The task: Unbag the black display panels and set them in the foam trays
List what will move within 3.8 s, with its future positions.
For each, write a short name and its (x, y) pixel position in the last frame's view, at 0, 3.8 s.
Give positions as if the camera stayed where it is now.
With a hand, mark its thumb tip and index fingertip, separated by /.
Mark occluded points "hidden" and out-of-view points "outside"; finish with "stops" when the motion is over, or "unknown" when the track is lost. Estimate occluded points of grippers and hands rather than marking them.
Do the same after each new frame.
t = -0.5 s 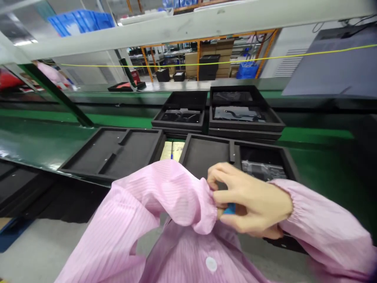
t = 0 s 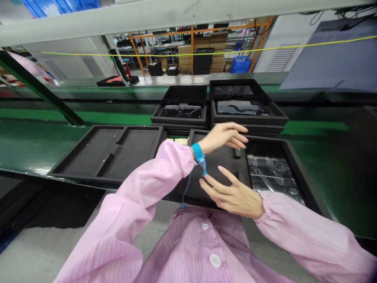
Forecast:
black display panel with clear film: (272, 175) (242, 175)
left hand: (240, 135)/(248, 135) (217, 176)/(192, 141)
right hand: (217, 193)/(207, 189) (267, 222)/(246, 210)

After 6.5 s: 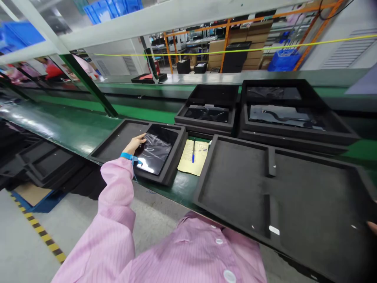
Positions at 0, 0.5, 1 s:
left hand: (147, 136)/(147, 135) (155, 147)/(154, 140) (219, 179)/(221, 171)

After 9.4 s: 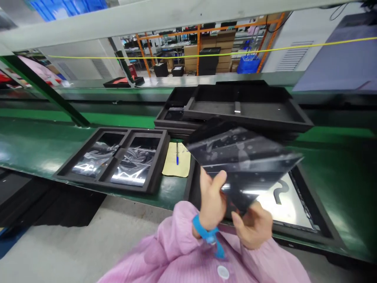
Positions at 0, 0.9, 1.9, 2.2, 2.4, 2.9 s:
black display panel with clear film: (242, 164) (259, 187) (295, 197) (291, 190) (295, 194) (251, 195)
left hand: (228, 172)/(212, 153) (235, 184)/(232, 156) (251, 209)/(237, 155) (248, 207)/(233, 156) (237, 215)/(226, 163) (206, 195)/(200, 160)
right hand: (239, 203)/(247, 202) (303, 145)/(296, 141) unknown

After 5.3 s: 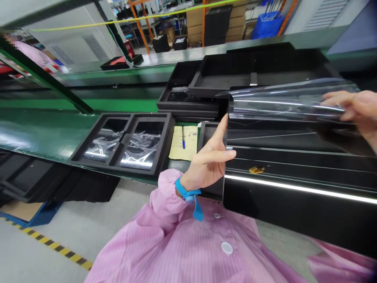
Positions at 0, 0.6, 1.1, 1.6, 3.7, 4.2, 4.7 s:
black display panel with clear film: (297, 169) (231, 156) (228, 157) (218, 154) stops
black display panel with clear film: hidden (292, 177) (290, 176) (299, 181) (296, 172) (280, 182) (296, 149)
left hand: (230, 145)/(235, 115) (214, 152)/(208, 134) (215, 154)/(207, 142) (263, 164)/(251, 137) (234, 193)/(218, 136) (212, 171)/(206, 132) (202, 129)/(206, 118)
right hand: (345, 103)/(342, 122) (270, 141)/(266, 143) (261, 134)/(267, 136) (276, 246)/(270, 234) unknown

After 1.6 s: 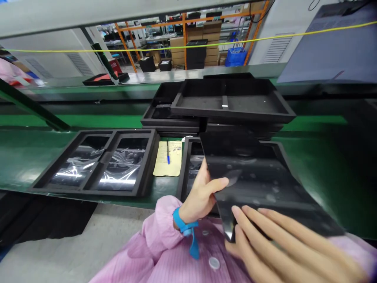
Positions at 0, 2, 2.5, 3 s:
black display panel with clear film: (259, 189) (247, 183) (237, 193) (239, 167)
left hand: (231, 176)/(222, 151) (209, 206)/(193, 153) (190, 186)/(185, 148) (181, 146)/(184, 136)

